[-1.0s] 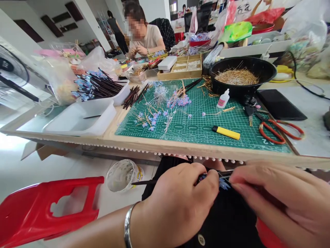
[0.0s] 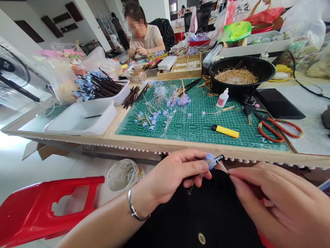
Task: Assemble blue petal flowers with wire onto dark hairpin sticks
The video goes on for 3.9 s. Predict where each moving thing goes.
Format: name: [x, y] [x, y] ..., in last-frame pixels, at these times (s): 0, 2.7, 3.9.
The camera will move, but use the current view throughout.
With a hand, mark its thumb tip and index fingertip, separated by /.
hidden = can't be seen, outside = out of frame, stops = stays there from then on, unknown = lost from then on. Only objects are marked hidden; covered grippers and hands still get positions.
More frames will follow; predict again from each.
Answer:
left hand: [214, 165]/[216, 164] [209, 164]/[213, 165] [206, 161]/[214, 151]

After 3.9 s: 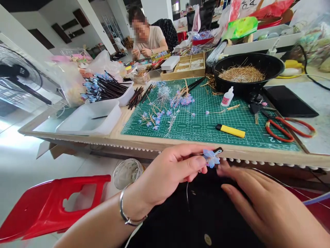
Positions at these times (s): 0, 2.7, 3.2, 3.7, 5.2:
dark hairpin stick with blue flower: [209, 158] [206, 164] [220, 195] [208, 167] [195, 150]
thin pale blue wrapping wire: hidden [222, 174] [226, 181] [221, 179] hidden
left hand: [210, 160]/[218, 151] [209, 164]/[211, 162] [214, 200]/[219, 201] [208, 167]/[215, 159] [197, 151]/[204, 145]

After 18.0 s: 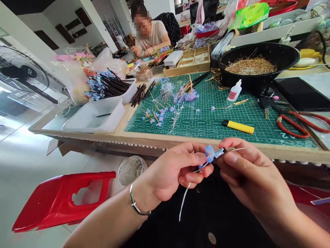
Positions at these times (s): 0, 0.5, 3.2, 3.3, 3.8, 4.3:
dark hairpin stick with blue flower: [208, 156] [206, 162] [166, 127] [158, 131] [148, 148] [175, 148]
red-handled scissors: [296, 121] [296, 121] [216, 162] [197, 155] hidden hidden
thin pale blue wrapping wire: [232, 150] [222, 149] hidden hidden [164, 135] [187, 131]
left hand: [211, 157]/[209, 157] [206, 138]/[221, 155] [172, 124]/[173, 127] [166, 128]/[167, 129] [153, 128]/[155, 133] [185, 124]/[187, 132]
right hand: [225, 151]/[222, 147] [225, 149]/[223, 148] [229, 158]/[196, 170] [216, 143]/[189, 166] unknown

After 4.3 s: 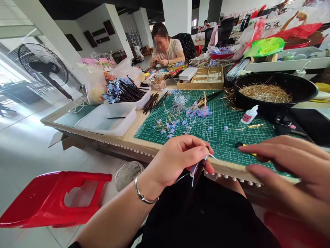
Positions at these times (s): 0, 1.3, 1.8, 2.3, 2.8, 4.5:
dark hairpin stick with blue flower: [198, 172] [209, 180] [212, 183] [209, 180] [215, 177] [214, 167]
thin pale blue wrapping wire: [212, 156] [227, 156] [231, 158] [229, 151] [234, 147] [220, 129]
left hand: [211, 149]/[211, 156] [233, 159]/[222, 163] [237, 165]/[225, 165] [229, 157]/[221, 159] [227, 159]/[223, 161] [220, 137]/[219, 141]
right hand: [251, 162]/[242, 153] [229, 156]/[230, 159] [235, 152]/[232, 160] [242, 153]/[241, 157] [237, 143]/[235, 154] [254, 135]/[242, 141]

